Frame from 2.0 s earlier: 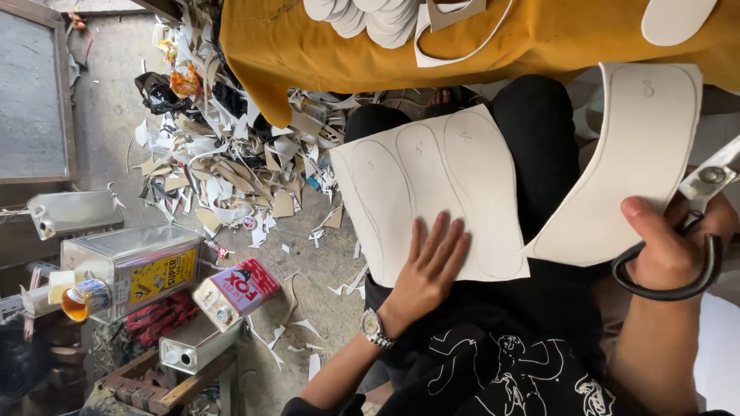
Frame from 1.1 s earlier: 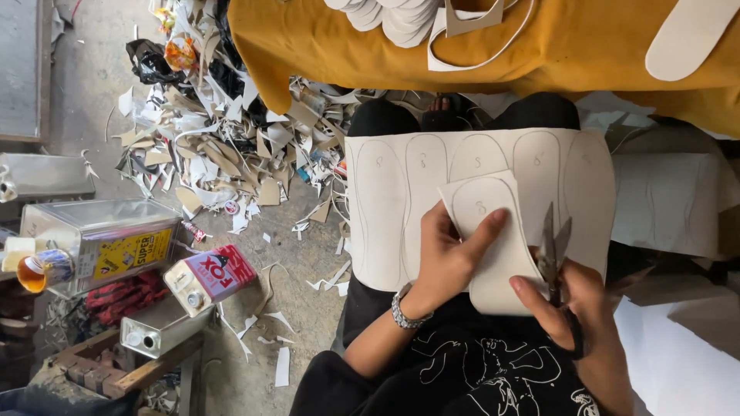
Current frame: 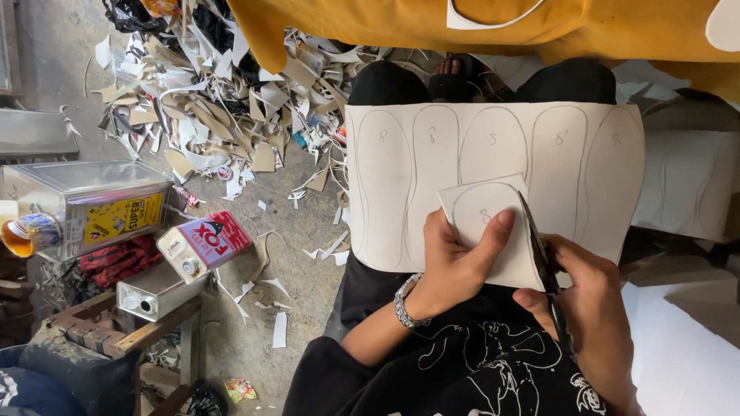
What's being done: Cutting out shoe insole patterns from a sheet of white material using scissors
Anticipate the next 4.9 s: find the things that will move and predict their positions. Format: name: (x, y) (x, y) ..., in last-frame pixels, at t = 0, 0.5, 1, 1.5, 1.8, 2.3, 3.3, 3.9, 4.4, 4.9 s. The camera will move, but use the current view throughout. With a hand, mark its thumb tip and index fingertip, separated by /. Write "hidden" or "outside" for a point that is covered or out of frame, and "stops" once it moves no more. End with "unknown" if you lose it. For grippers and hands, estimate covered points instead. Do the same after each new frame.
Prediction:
black-handled metal scissors: (546, 275) (549, 280) (558, 272) (566, 277) (571, 280) (586, 282) (580, 267) (557, 277) (573, 280) (570, 287)
white insole piece marked 8: (495, 231) (499, 240) (506, 244) (503, 259) (495, 268) (499, 275) (476, 227) (457, 249) (440, 232) (438, 211)
left hand: (507, 214)/(497, 239) (516, 225)/(485, 259) (523, 230)/(520, 253) (521, 249)/(528, 256) (522, 255)/(530, 256) (531, 276)/(512, 278) (466, 276)/(502, 233) (524, 245)/(521, 274) (494, 248)/(514, 241) (504, 274)/(518, 241)
right hand: (513, 286)/(524, 264) (516, 299)/(535, 264) (526, 304)/(549, 270) (522, 309)/(546, 264) (528, 321)/(566, 282) (546, 334)/(574, 267) (531, 282)/(576, 272) (515, 305)/(537, 265) (525, 316)/(566, 270) (525, 322)/(554, 257)

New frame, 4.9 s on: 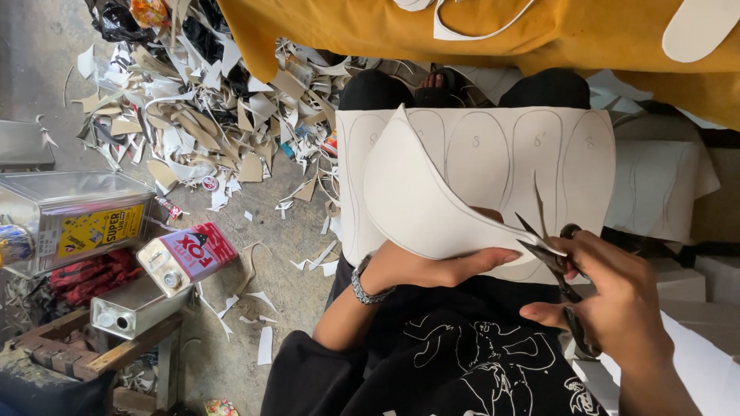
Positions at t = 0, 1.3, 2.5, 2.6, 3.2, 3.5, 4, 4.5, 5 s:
black-handled metal scissors: (562, 277) (553, 272) (545, 270) (546, 274) (533, 279) (532, 279) (532, 279) (537, 277) (541, 273)
white insole piece marked 8: (434, 208) (463, 190) (461, 183) (466, 183) (444, 194) (442, 195) (455, 195) (462, 195) (468, 193)
thin curled white and tan offcut strip: hidden hidden (523, 209) (521, 211) (531, 224) (520, 212) (518, 210) hidden hidden
left hand: (499, 267)/(510, 236) (507, 251)/(513, 247) (482, 223)/(465, 256) (479, 224)/(458, 259) (464, 222)/(438, 266) (466, 222)/(444, 260) (478, 225)/(462, 259) (486, 227)/(472, 256) (494, 231)/(482, 250)
right hand: (521, 313)/(545, 250) (514, 301)/(542, 264) (503, 301)/(535, 263) (502, 302)/(533, 267) (493, 310)/(516, 264) (491, 308)/(520, 273) (495, 307)/(517, 272) (508, 319)/(525, 279) (511, 318)/(531, 280)

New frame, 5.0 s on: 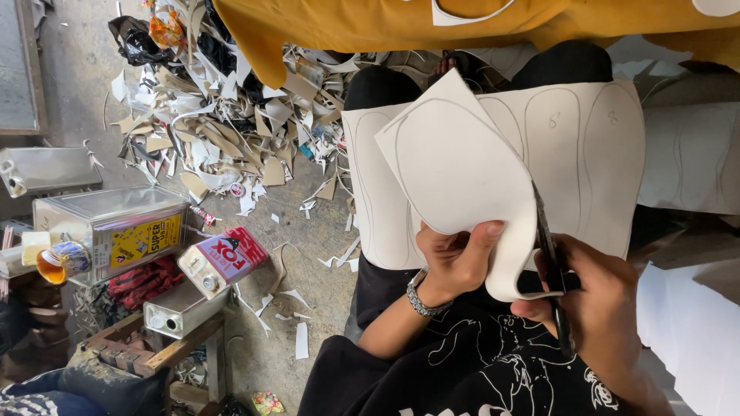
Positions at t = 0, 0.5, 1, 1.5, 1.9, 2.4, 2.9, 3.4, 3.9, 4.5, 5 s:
black-handled metal scissors: (552, 263) (559, 255) (566, 257) (568, 264) (567, 265) (577, 264) (580, 263) (579, 265) (577, 267) (588, 263) (595, 269)
white insole piece marked 8: (468, 185) (474, 185) (482, 193) (487, 203) (487, 212) (494, 217) (500, 222) (499, 217) (504, 232) (510, 240) (509, 241)
thin curled white and tan offcut strip: hidden hidden (534, 162) hidden hidden hidden hidden hidden (517, 180) (521, 186) (537, 181)
left hand: (497, 222)/(488, 242) (503, 230)/(495, 244) (503, 236)/(495, 247) (503, 214)/(476, 247) (503, 223)/(475, 257) (511, 230)/(475, 262) (510, 240)/(499, 258) (500, 238)/(484, 242) (507, 232)/(485, 258) (511, 243)/(473, 258) (509, 250)/(506, 246)
right hand: (519, 312)/(544, 271) (524, 310)/(554, 264) (529, 304)/(552, 256) (527, 316)/(556, 264) (522, 314)/(564, 274) (528, 307)/(573, 271) (528, 305)/(574, 254) (530, 305)/(565, 257) (528, 304)/(569, 251) (535, 308)/(581, 244) (542, 305)/(589, 258)

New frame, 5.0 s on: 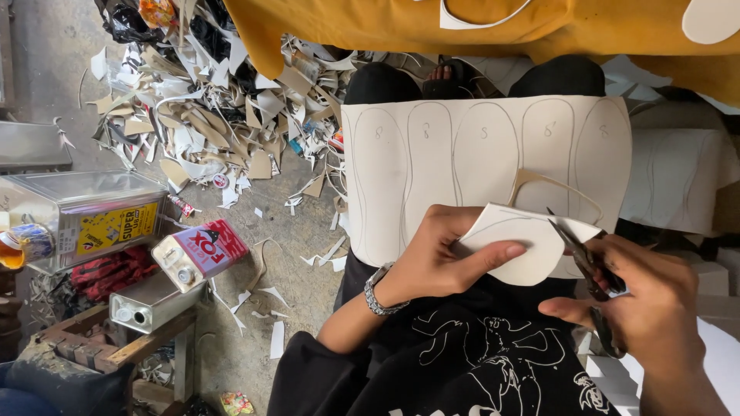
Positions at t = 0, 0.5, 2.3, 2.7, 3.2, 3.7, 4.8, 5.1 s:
black-handled metal scissors: (593, 275) (592, 277) (570, 271) (577, 276) (586, 276) (588, 274) (578, 269) (579, 268)
white insole piece marked 8: (518, 243) (508, 260) (456, 251) (454, 248) (453, 236) (459, 211) (459, 206) (464, 201)
thin curled white and tan offcut strip: (549, 185) (557, 179) (550, 162) (549, 158) (547, 155) (545, 151) (522, 165) (522, 167)
left hand: (518, 252)/(513, 248) (515, 258)/(513, 256) (488, 241)/(475, 233) (513, 265)/(521, 252) (485, 254)/(513, 258) (506, 256)/(513, 256) (515, 259)/(498, 271) (510, 253)/(505, 248)
right hand: (540, 309)/(586, 265) (545, 316)/(590, 274) (524, 310)/(563, 268) (528, 311)/(560, 253) (534, 314)/(594, 285) (538, 312)/(598, 285) (533, 311)/(565, 254) (533, 304)/(581, 272)

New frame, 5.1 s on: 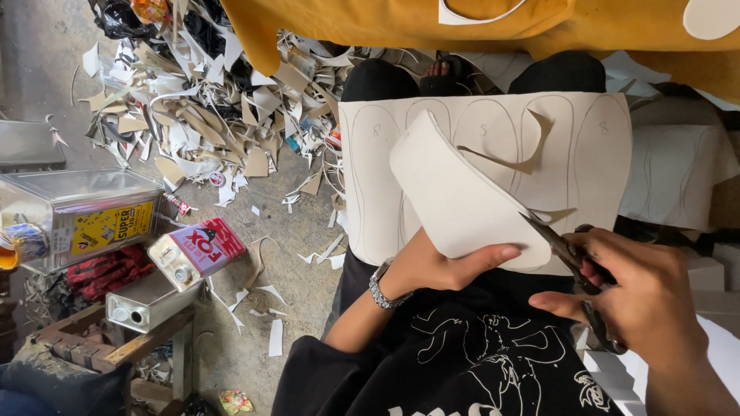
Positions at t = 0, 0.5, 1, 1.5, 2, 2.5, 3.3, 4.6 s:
black-handled metal scissors: (578, 266) (573, 259) (573, 256) (575, 255) (567, 262) (562, 265) (563, 267) (555, 260)
white insole piece marked 8: (462, 199) (448, 204) (461, 208) (465, 205) (458, 200) (468, 209) (484, 207) (496, 214)
left hand: (508, 252)/(504, 247) (490, 221)/(473, 244) (504, 232)/(499, 248) (506, 235)/(503, 247) (476, 217)/(448, 253) (490, 220)/(471, 258) (483, 231)/(484, 236) (499, 220)/(495, 243)
right hand: (532, 302)/(579, 269) (529, 302)/(565, 248) (530, 302)/(561, 238) (530, 302)/(567, 243) (523, 304)/(568, 261) (514, 298)/(558, 253) (516, 304)/(562, 255) (507, 297)/(547, 248)

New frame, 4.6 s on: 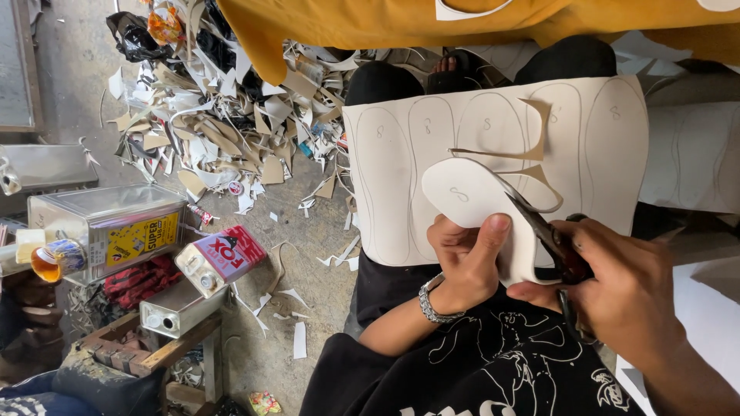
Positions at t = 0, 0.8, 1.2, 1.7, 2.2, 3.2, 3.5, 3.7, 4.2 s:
black-handled metal scissors: (560, 254) (561, 247) (567, 244) (618, 230) outside (683, 202) (650, 200) (660, 201) (730, 258)
white insole piece marked 8: (491, 210) (495, 217) (499, 216) (512, 199) (717, 89) outside outside outside hidden
thin curled white and tan offcut strip: (531, 158) (530, 158) (529, 158) (526, 164) (526, 164) (540, 177) (467, 207) hidden hidden
left hand: (498, 216)/(497, 240) (506, 222)/(508, 242) (511, 226)/(507, 249) (482, 183)/(478, 175) (569, 107)/(572, 106) (521, 223)/(542, 156) (416, 199)/(427, 186) (281, 195)/(270, 182) (529, 271)/(532, 267)
right hand: (511, 294)/(552, 241) (509, 297)/(561, 245) (515, 291)/(571, 244) (568, 238)/(571, 220) outside (676, 201)/(655, 170) (636, 200)/(629, 165) (654, 202)/(638, 166) (739, 261)/(707, 218)

